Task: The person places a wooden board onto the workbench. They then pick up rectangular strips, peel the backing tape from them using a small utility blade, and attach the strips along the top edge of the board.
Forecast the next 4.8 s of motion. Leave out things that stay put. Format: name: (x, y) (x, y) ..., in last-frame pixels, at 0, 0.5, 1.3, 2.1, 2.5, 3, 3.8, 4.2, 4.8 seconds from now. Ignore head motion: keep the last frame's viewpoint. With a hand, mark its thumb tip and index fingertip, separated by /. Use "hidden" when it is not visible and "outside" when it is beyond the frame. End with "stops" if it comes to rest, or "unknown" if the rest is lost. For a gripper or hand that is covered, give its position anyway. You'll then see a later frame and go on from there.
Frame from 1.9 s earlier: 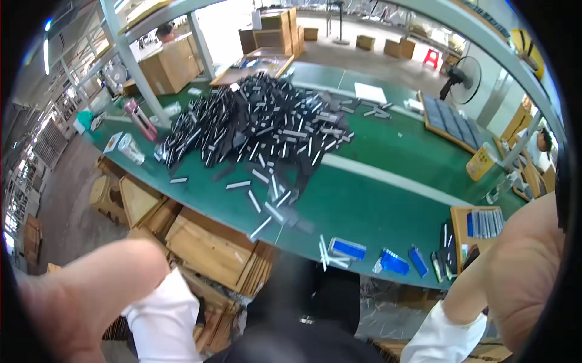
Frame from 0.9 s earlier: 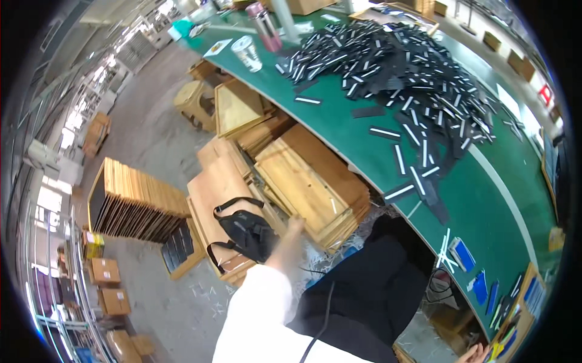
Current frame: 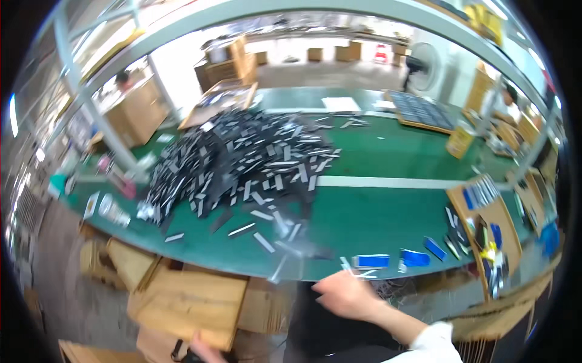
wooden board with raised edges: (189, 304) (213, 362) (419, 196) (387, 199) (390, 204) (382, 201) stops
green-handled utility blade: hidden (495, 245) (495, 245) (495, 245) (495, 245) (495, 245) (494, 244) (498, 251) (463, 239)
left hand: (199, 326)/(202, 318) outside (348, 221)/(345, 200) (337, 238)/(343, 218) (349, 237)/(354, 229) (327, 241)/(333, 224) (271, 259)/(273, 252) (279, 269)/(280, 261) (297, 257)/(306, 245)
right hand: (331, 299)/(328, 289) (276, 321)/(273, 318) (473, 216)/(471, 218) (467, 216)/(470, 216) (464, 264)/(466, 264) (459, 265)/(461, 259) (493, 250)/(496, 256) (501, 253)/(503, 254) (470, 235)/(464, 229)

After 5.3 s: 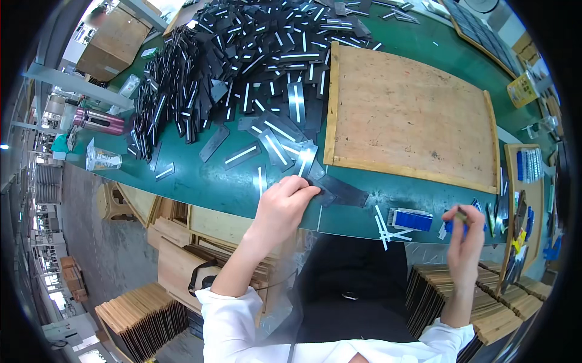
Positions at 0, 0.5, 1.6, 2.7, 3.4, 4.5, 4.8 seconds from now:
green-handled utility blade: (461, 217) (410, 241) (433, 248) (428, 273) (424, 271) (430, 269) (429, 269)
black rectangular strip: (307, 184) (370, 246) (355, 235) (378, 238) (378, 243) (385, 246) (384, 246)
blue solar cell strip: hidden (413, 219) (410, 220) (390, 251) stops
left hand: (309, 198)/(316, 183) (368, 251)/(368, 221) (356, 247)/(352, 219) (372, 255)/(368, 217) (376, 260)/(370, 220) unknown
right hand: (455, 217)/(458, 208) (382, 250)/(385, 247) (415, 232)/(423, 218) (399, 260)/(422, 241) (395, 259)/(408, 241) (389, 261)/(417, 237) (389, 262)/(412, 239)

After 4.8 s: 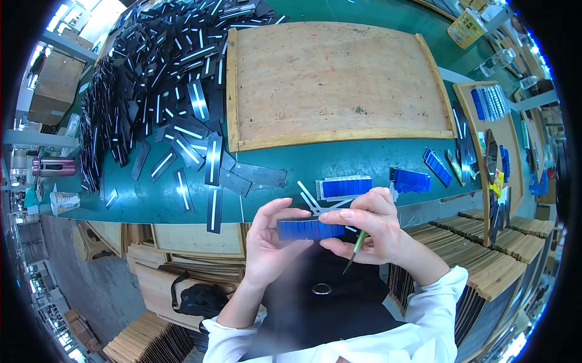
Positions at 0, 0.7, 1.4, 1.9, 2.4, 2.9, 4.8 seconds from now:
green-handled utility blade: (356, 248) (358, 247) (376, 214) (381, 214) (378, 216) (376, 203) (388, 109)
black rectangular strip: (309, 226) (308, 226) (310, 237) (314, 225) (309, 231) (312, 225) (348, 88)
right hand: (326, 242)/(335, 212) (329, 241)/(329, 216) (341, 225)/(355, 217) (343, 222)/(345, 217) (339, 223)/(342, 221) (340, 212)/(341, 213) (367, 109)/(372, 92)

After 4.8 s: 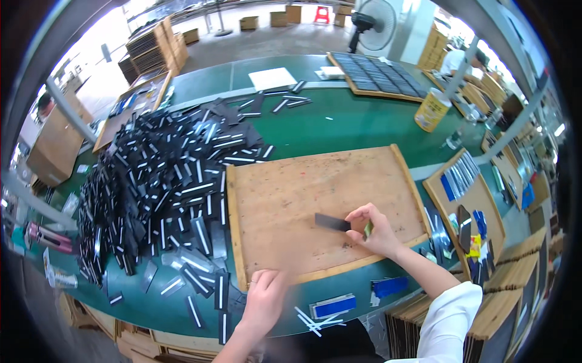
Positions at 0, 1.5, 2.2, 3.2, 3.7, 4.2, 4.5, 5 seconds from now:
green-handled utility blade: (367, 231) (320, 171) (328, 315) (315, 338) (341, 315) (339, 334) (338, 346) (337, 341)
black rectangular strip: (333, 222) (268, 170) stops
black rectangular strip: hidden hidden hidden (289, 347) (278, 331) (285, 330) (298, 328) (296, 330)
blue solar cell strip: (335, 307) (335, 307) (335, 307) (335, 307) (314, 307) (308, 329) (305, 343) (303, 339)
left hand: (287, 289)/(290, 274) (261, 324)/(264, 312) (267, 327)/(273, 315) (290, 360)/(281, 336) (279, 343)/(267, 326) (287, 340)/(268, 318) (298, 342)/(279, 318) (298, 344)/(279, 321)
right hand: (349, 232)/(353, 219) (309, 177)/(302, 162) (329, 311)/(317, 286) (304, 347)/(302, 311) (326, 311)/(326, 299) (330, 319)/(326, 318) (321, 338)/(325, 334) (319, 339)/(321, 327)

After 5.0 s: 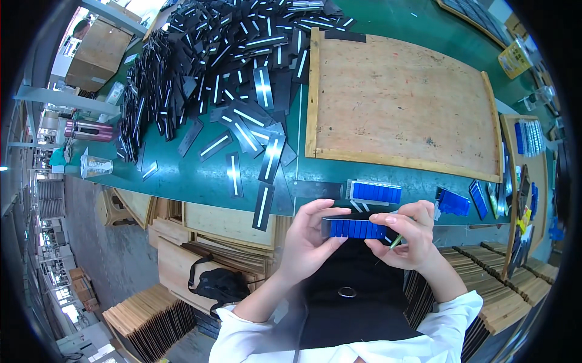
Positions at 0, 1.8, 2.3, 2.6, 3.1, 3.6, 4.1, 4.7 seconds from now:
green-handled utility blade: (394, 244) (412, 221) (412, 222) (413, 216) (402, 211) (428, 65) (416, 57) (420, 77)
black rectangular strip: (347, 220) (353, 232) (347, 226) (349, 221) (345, 205) (399, 48) (391, 43) (393, 44)
blue solar cell strip: (356, 230) (355, 230) (349, 225) (347, 217) hidden hidden hidden hidden
left hand: (344, 239)/(332, 201) (343, 250)/(324, 201) (337, 226)/(348, 217) (358, 235)/(354, 200) (348, 225)/(339, 189) (283, 287)/(308, 277) (123, 313)/(121, 311) (204, 218)/(173, 222)
right hand: (370, 238)/(385, 216) (378, 228)/(379, 226) (374, 226)/(378, 223) (375, 222)/(379, 219) (366, 234)/(366, 204) (421, 62)/(421, 55) (413, 55)/(410, 43) (420, 77)/(419, 67)

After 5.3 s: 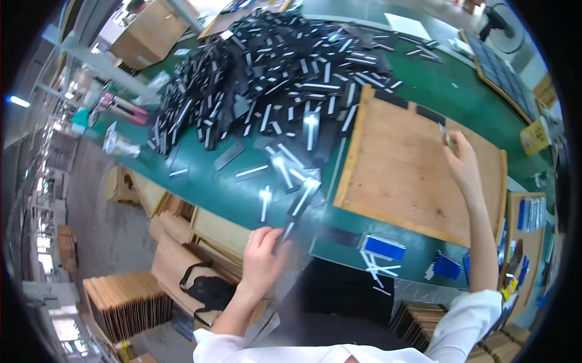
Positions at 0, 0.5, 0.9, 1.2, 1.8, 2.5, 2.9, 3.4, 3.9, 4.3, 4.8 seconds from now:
green-handled utility blade: (447, 137) (413, 244) (367, 269) (362, 282) (388, 279) (394, 278) (386, 295) stops
black rectangular strip: (286, 234) (287, 236) (295, 246) (332, 286) (329, 263) (345, 264) (356, 266) (355, 267) (355, 272) stops
blue solar cell strip: (385, 248) (385, 248) (385, 248) (385, 248) (380, 247) (384, 251) (365, 276) (362, 276) stops
left hand: (287, 244)/(281, 231) (287, 242)/(285, 225) (295, 249)/(290, 244) (324, 290)/(329, 264) (323, 271)/(322, 246) (339, 274)/(336, 245) (351, 281)/(347, 247) (349, 282)/(346, 249) (346, 285)/(344, 248) stops
right hand: (445, 146)/(446, 139) (417, 248)/(410, 231) (356, 274)/(355, 260) (344, 290)/(347, 286) (380, 265)/(388, 259) (389, 263)/(395, 253) (370, 285)/(385, 271) (368, 285)/(386, 271) (359, 285)/(384, 267) stops

